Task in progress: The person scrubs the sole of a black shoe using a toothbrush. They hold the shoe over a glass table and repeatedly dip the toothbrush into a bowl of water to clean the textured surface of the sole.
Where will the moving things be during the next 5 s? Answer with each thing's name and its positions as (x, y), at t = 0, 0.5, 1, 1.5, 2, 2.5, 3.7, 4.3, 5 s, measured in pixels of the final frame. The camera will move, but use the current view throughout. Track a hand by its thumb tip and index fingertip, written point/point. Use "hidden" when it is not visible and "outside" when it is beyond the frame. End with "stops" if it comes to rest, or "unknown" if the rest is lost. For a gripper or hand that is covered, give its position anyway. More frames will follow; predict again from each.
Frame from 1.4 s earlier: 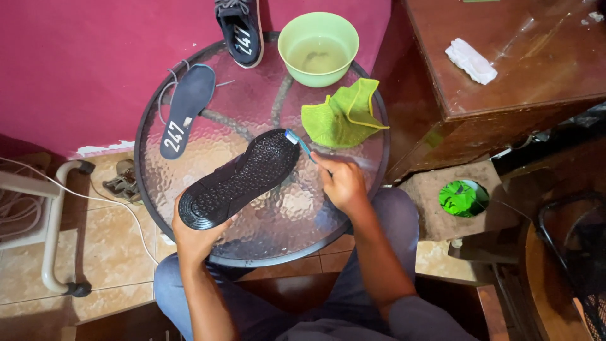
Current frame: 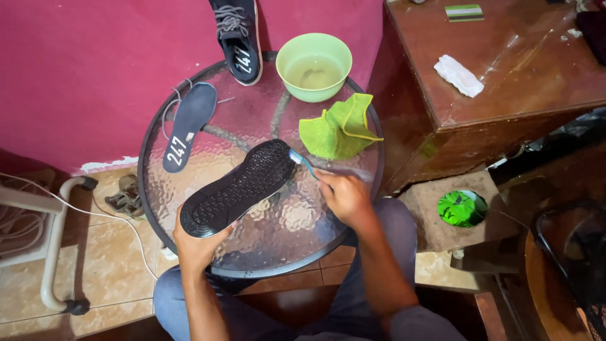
black shoe: (239, 189) (237, 186) (235, 184) (235, 182) (238, 184) (238, 185) (243, 189) (227, 182) (223, 187)
blue toothbrush: (306, 164) (300, 162) (290, 177) (291, 174) (299, 165) (296, 172) (287, 175) (286, 152) (287, 158)
left hand: (235, 227)/(198, 200) (237, 220)/(199, 198) (235, 215)/(195, 196) (236, 214)/(195, 197) (238, 219)/(199, 199) (237, 221)/(199, 200) (237, 228)/(199, 200) (224, 219)/(181, 198) (219, 222)/(181, 195)
right hand: (319, 183)/(312, 173) (316, 185)/(306, 174) (309, 201)/(302, 198) (307, 197)/(304, 199) (313, 181)/(306, 176) (316, 195)/(307, 190) (308, 193)/(299, 187) (306, 163)/(296, 153) (305, 170)/(296, 162)

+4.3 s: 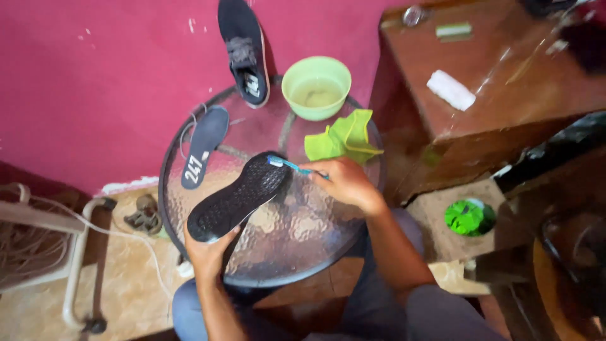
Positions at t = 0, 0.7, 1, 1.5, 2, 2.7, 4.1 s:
black shoe: (241, 196) (236, 202) (236, 201) (237, 201) (241, 206) (248, 207) (249, 207)
left hand: (238, 230)/(199, 211) (234, 234)/(198, 210) (233, 234)/(200, 213) (234, 235)/(201, 214) (235, 240)/(203, 217) (238, 244)/(208, 213) (239, 244)/(206, 210)
right hand: (312, 176)/(302, 167) (312, 183)/(303, 175) (315, 178)/(307, 172) (316, 187)/(309, 182) (315, 191)/(307, 184) (307, 192)/(300, 188) (316, 192)/(310, 182)

